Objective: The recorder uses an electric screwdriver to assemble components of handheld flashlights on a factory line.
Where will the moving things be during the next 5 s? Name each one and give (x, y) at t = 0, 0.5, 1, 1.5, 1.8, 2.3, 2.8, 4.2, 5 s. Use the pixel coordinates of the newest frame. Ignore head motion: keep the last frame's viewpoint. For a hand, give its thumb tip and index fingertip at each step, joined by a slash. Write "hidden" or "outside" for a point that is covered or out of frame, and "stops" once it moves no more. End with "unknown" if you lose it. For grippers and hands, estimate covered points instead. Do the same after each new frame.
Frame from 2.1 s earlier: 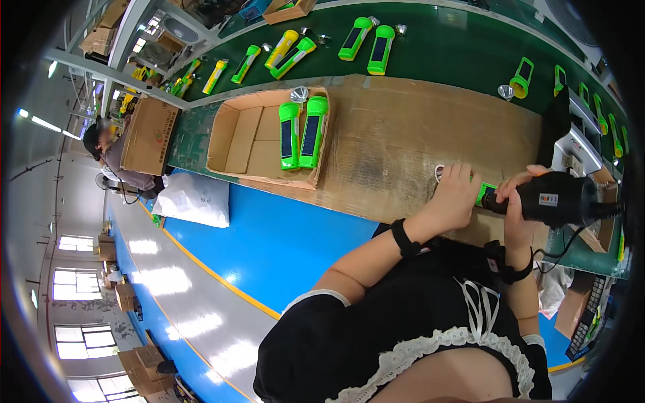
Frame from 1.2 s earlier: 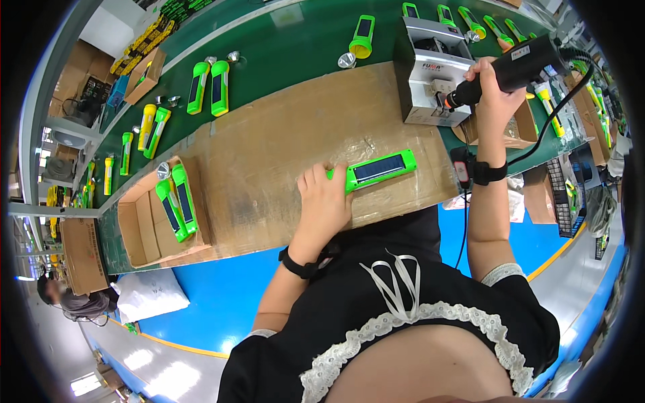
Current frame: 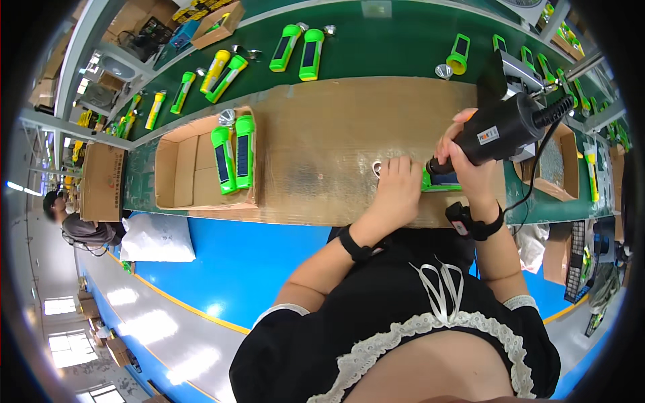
black electric screwdriver: (491, 134) (533, 146) (553, 203) (542, 203) (537, 192) (581, 181) (575, 125) (574, 135) (578, 129)
green solar flashlight: (433, 180) (447, 180) (407, 58) (429, 45) stops
green solar flashlight: (310, 54) (310, 54) (310, 54) (310, 54) (307, 50) (343, 97) (374, 176) (424, 182) (425, 181)
green solar flashlight: (284, 47) (284, 47) (284, 47) (284, 47) (287, 45) (319, 81) (347, 140) (339, 144) (339, 144)
left hand: (414, 190)/(417, 166) (414, 187)/(416, 161) (398, 87)/(377, 74) (364, 55)/(339, 49) (306, 69)/(283, 64) (338, 123)/(313, 109) (349, 196)/(343, 170) (441, 194)/(429, 173) (443, 193)/(430, 175)
right hand: (444, 143)/(456, 115) (498, 139)/(511, 103) (528, 194)/(548, 169) (514, 188)/(535, 170) (509, 177)/(529, 159) (563, 158)/(581, 147) (554, 113)/(564, 96) (559, 113)/(575, 103) (562, 111)/(574, 99)

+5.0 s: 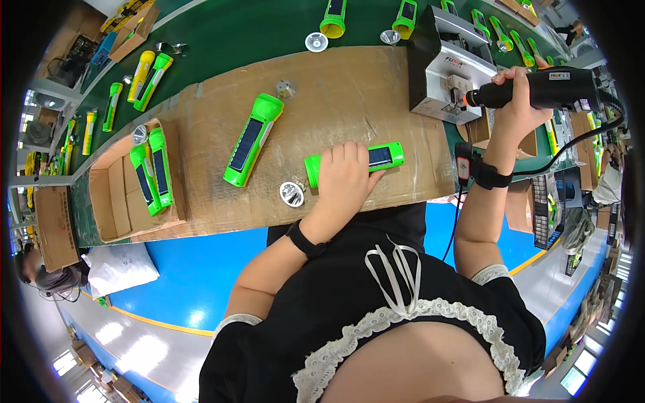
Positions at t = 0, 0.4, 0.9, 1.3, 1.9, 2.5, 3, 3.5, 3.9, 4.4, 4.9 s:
black electric screwdriver: (537, 89) (515, 58) (506, 165) (499, 162) (481, 146) (537, 94) (521, 122) (490, 127) (463, 113) (467, 117) (502, 128)
right hand: (516, 69)/(531, 56) (494, 44)/(501, 28) (485, 162)/(500, 114) (473, 158)/(489, 116) (443, 143)/(460, 108) (517, 73)/(535, 61) (494, 113)/(504, 83) (455, 124)/(471, 88) (431, 114)/(444, 86) (433, 121)/(440, 93) (464, 119)/(476, 79)

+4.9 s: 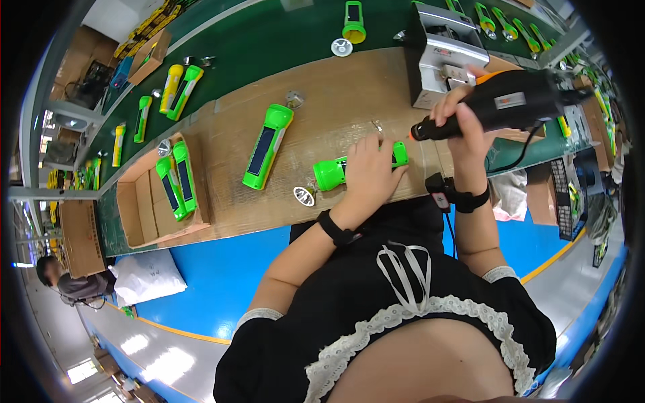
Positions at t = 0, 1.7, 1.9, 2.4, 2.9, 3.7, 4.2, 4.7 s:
black electric screwdriver: (494, 106) (436, 152) (420, 153) (399, 147) (526, 129) (498, 69) (427, 120) (413, 119)
left hand: (403, 168)/(395, 143) (359, 178)/(347, 154) (360, 179)/(347, 154) (361, 177)/(351, 155) (357, 178)/(344, 151) (331, 190)/(342, 158) (338, 191)/(340, 156) (340, 188)/(341, 153)
right hand: (454, 103)/(462, 64) (384, 156)/(400, 101) (369, 159)/(388, 107) (345, 162)/(360, 120) (520, 120)/(532, 63) (472, 65)/(477, 41) (371, 133)/(385, 82) (358, 136)/(370, 88)

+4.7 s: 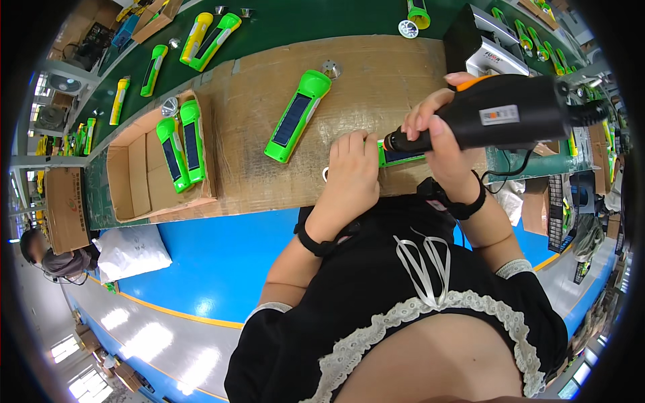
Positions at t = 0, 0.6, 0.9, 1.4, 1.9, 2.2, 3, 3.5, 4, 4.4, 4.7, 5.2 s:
black electric screwdriver: (484, 118) (449, 97) (544, 137) (549, 162) (571, 114) (554, 70) (555, 80) (548, 156) (521, 149) (516, 145) (575, 122) (552, 78)
green solar flashlight: (389, 153) (390, 151) (406, 145) (388, 5) (408, 2) stops
green solar flashlight: (296, 115) (296, 115) (296, 115) (296, 115) (299, 114) (349, 151) (401, 146) (398, 144) (396, 146) (399, 144) (399, 145) (403, 148)
left hand: (368, 172)/(376, 135) (368, 170)/(373, 135) (377, 166)/(373, 135) (393, 42)/(356, 14) (307, 145)/(304, 133) (332, 176)/(342, 144) (428, 156)/(426, 129) (432, 156)/(428, 128) (430, 157)/(429, 128) (433, 158)/(434, 131) (435, 155)/(430, 128) (429, 155)/(428, 127)
right hand: (427, 121)/(443, 76) (385, 118)/(395, 78) (502, 131)/(520, 82) (525, 144)/(544, 124) (552, 89)/(567, 79) (529, 61)/(536, 44) (532, 64)/(547, 53) (524, 145)/(538, 106) (478, 137)/(505, 111) (479, 136)/(503, 109) (557, 98)/(573, 86) (537, 66)/(537, 59)

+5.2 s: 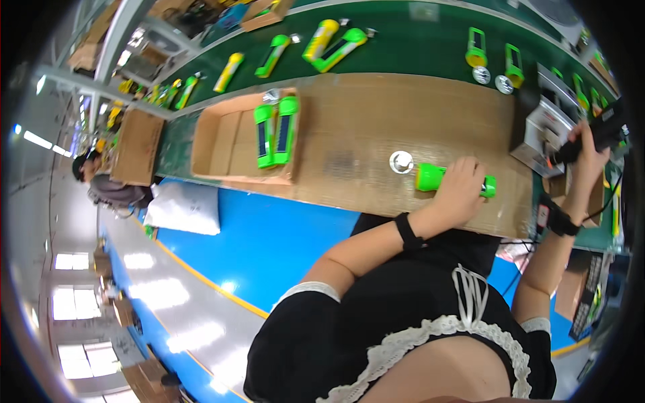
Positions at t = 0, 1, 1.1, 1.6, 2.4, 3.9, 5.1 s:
black electric screwdriver: (595, 136) (557, 152) (554, 150) (544, 148) (591, 133) (519, 175) (595, 144)
left hand: (478, 195)/(481, 169) (459, 194)/(461, 171) (460, 194)/(461, 171) (459, 190)/(459, 167) (441, 188)/(441, 163) (449, 187)/(451, 163) (432, 189)/(444, 164)
right hand: (582, 122)/(584, 116) (528, 148)/(542, 123) (524, 147)/(539, 122) (518, 148)/(531, 123) (571, 121)/(581, 104) (463, 168)/(476, 148) (579, 124)/(594, 116)

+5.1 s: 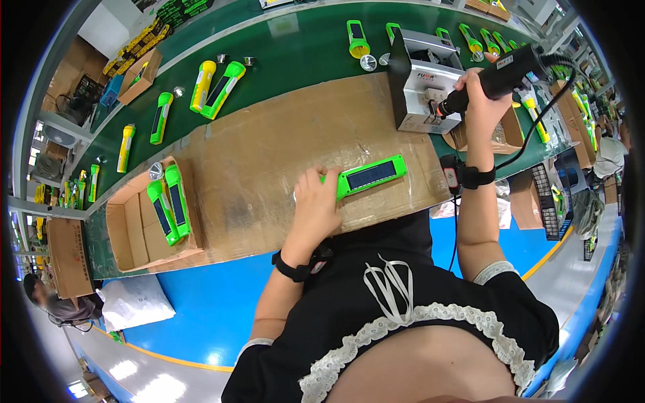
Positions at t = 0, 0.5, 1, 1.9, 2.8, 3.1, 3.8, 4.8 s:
black electric screwdriver: (494, 81) (443, 131) (421, 134) (383, 107) (489, 155) (481, 146) (477, 143) (496, 82)
green solar flashlight: (362, 178) (359, 181) (355, 182) (350, 177) (283, 54) stops
green solar flashlight: (222, 90) (222, 90) (222, 90) (222, 90) (223, 87) (243, 110) (281, 182) (340, 188)
yellow flashlight: (202, 86) (202, 86) (202, 86) (202, 86) (205, 79) (216, 106) (238, 169) (234, 186)
left hand: (336, 199)/(338, 171) (335, 199)/(338, 170) (335, 200)/(339, 171) (337, 193)/(335, 165) (235, 97)/(213, 95) (259, 119)/(233, 125) (265, 206)/(262, 189) (371, 200)/(358, 170)
right hand: (468, 70)/(484, 54) (402, 135)/(414, 91) (373, 144)/(387, 100) (340, 139)/(344, 100) (454, 151)/(477, 125) (446, 142)/(465, 117) (443, 143)/(460, 116) (469, 73)/(484, 58)

